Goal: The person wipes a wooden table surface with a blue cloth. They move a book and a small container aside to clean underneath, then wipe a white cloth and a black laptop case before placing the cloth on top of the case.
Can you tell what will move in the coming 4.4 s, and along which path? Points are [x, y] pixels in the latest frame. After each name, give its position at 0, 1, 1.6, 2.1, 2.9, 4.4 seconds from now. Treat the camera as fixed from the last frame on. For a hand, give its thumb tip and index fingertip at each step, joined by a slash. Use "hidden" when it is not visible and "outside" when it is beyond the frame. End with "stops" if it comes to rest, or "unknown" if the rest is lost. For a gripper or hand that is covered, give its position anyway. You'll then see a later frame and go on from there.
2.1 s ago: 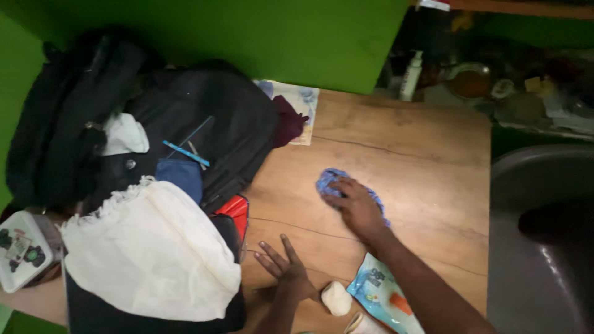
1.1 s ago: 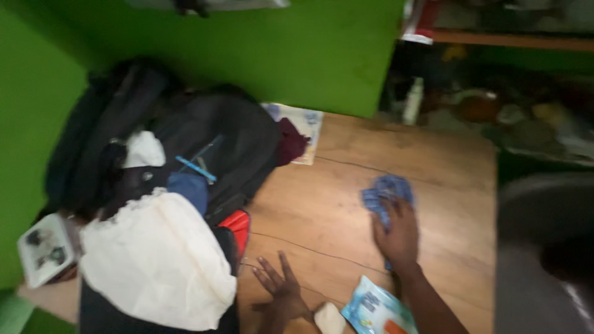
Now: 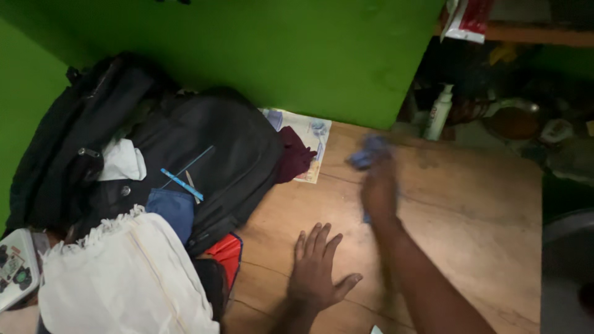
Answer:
blue patterned cloth: [373, 161] [537, 192] [400, 241] [443, 192] [367, 165] [372, 255]
right hand: [376, 171]/[376, 149] [546, 189]/[540, 181] [404, 277]/[397, 254] [450, 203]/[457, 183] [367, 169]/[363, 152] [371, 270]/[361, 260]

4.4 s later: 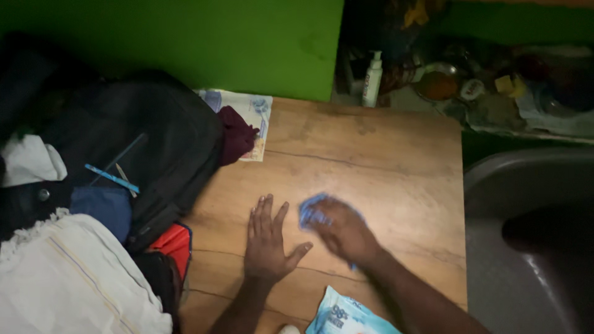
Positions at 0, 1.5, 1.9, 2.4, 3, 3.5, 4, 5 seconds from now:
blue patterned cloth: [320, 217] [298, 128] [445, 133] [416, 199] [267, 164] [240, 197] [227, 317] [345, 131]
left hand: [311, 243]/[284, 202] [308, 237]/[279, 197] [312, 240]/[281, 199] [310, 242]/[281, 201] [308, 243]/[283, 201] [251, 248]/[212, 217] [134, 242]/[100, 205] [298, 215]/[268, 184]
right hand: [322, 231]/[311, 223] [293, 131]/[290, 124] [441, 124]/[443, 135] [394, 207]/[408, 192] [259, 176]/[258, 168] [236, 210]/[229, 196] outside [338, 137]/[334, 129]

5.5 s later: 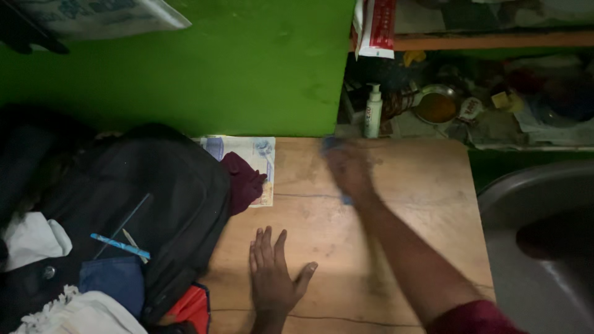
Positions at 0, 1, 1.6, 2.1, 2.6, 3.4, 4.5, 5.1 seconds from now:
blue patterned cloth: [338, 156] [399, 223] [440, 234] [269, 235] [247, 278] [434, 175] [446, 191] [282, 241]
left hand: [314, 265]/[280, 232] [314, 267]/[281, 235] [311, 281]/[287, 249] [304, 282]/[264, 248] [227, 321]/[211, 286] [305, 288]/[270, 258] [307, 288]/[273, 256] [307, 286]/[271, 253]
right hand: [332, 157]/[330, 162] [382, 222]/[388, 211] [427, 223]/[432, 218] [265, 230]/[264, 220] [209, 304]/[205, 289] [425, 172]/[435, 163] [435, 192]/[444, 180] [281, 258]/[272, 244]

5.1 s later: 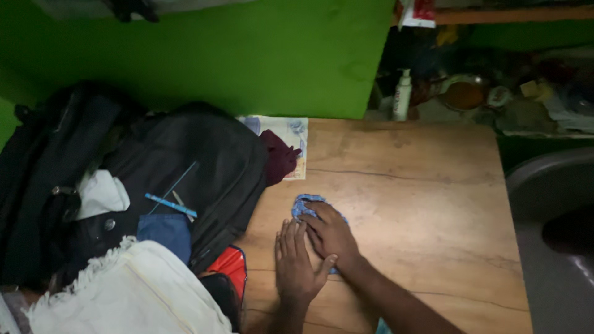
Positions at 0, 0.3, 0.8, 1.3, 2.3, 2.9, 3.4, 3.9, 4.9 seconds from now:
blue patterned cloth: [311, 213] [407, 191] [439, 174] [331, 154] [492, 158] [400, 202] [403, 148] [321, 169] [463, 143]
right hand: [309, 229]/[302, 215] [402, 201]/[396, 191] [423, 176]/[423, 165] [329, 160]/[322, 155] [506, 135]/[504, 136] [386, 211]/[388, 195] [397, 147]/[400, 136] [313, 181]/[310, 166] [435, 140]/[437, 132]

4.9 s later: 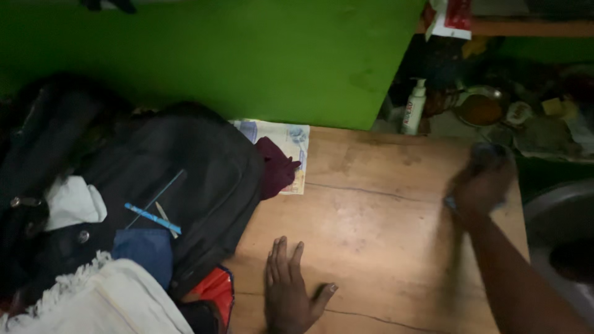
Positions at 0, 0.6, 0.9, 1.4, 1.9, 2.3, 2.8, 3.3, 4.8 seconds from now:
blue patterned cloth: [484, 167] [317, 153] [375, 150] [502, 163] [494, 264] [460, 214] [313, 217] [264, 286] [367, 160]
left hand: [334, 285]/[297, 244] [335, 285]/[298, 244] [338, 287]/[300, 246] [337, 288]/[298, 247] [334, 285]/[296, 244] [336, 286]/[297, 245] [337, 288]/[296, 246] outside/[212, 292] [343, 270]/[310, 232]
right hand: [452, 162]/[454, 153] [313, 164]/[304, 152] [368, 152]/[362, 142] [500, 158]/[503, 161] [478, 269]/[485, 251] [443, 222]/[450, 203] [307, 227]/[303, 214] [259, 302]/[250, 291] [360, 163]/[354, 155]

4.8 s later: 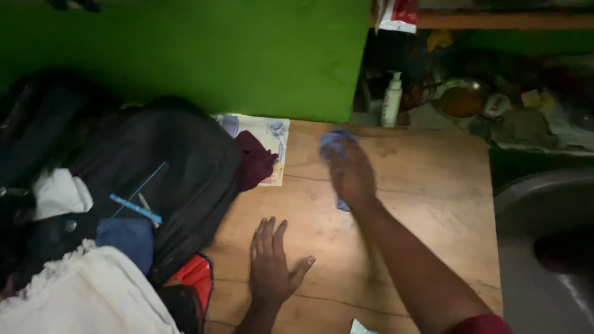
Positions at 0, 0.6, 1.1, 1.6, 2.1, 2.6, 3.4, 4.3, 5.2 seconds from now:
blue patterned cloth: [339, 154] [471, 165] [301, 142] [468, 157] [456, 250] [319, 222] [447, 242] [462, 170] [413, 151]
right hand: [331, 157]/[326, 149] [457, 158]/[462, 154] [291, 155]/[287, 141] [456, 159]/[468, 153] [434, 263]/[446, 244] [304, 243]/[298, 228] [439, 226]/[451, 217] [433, 163]/[446, 148] [413, 152]/[411, 153]

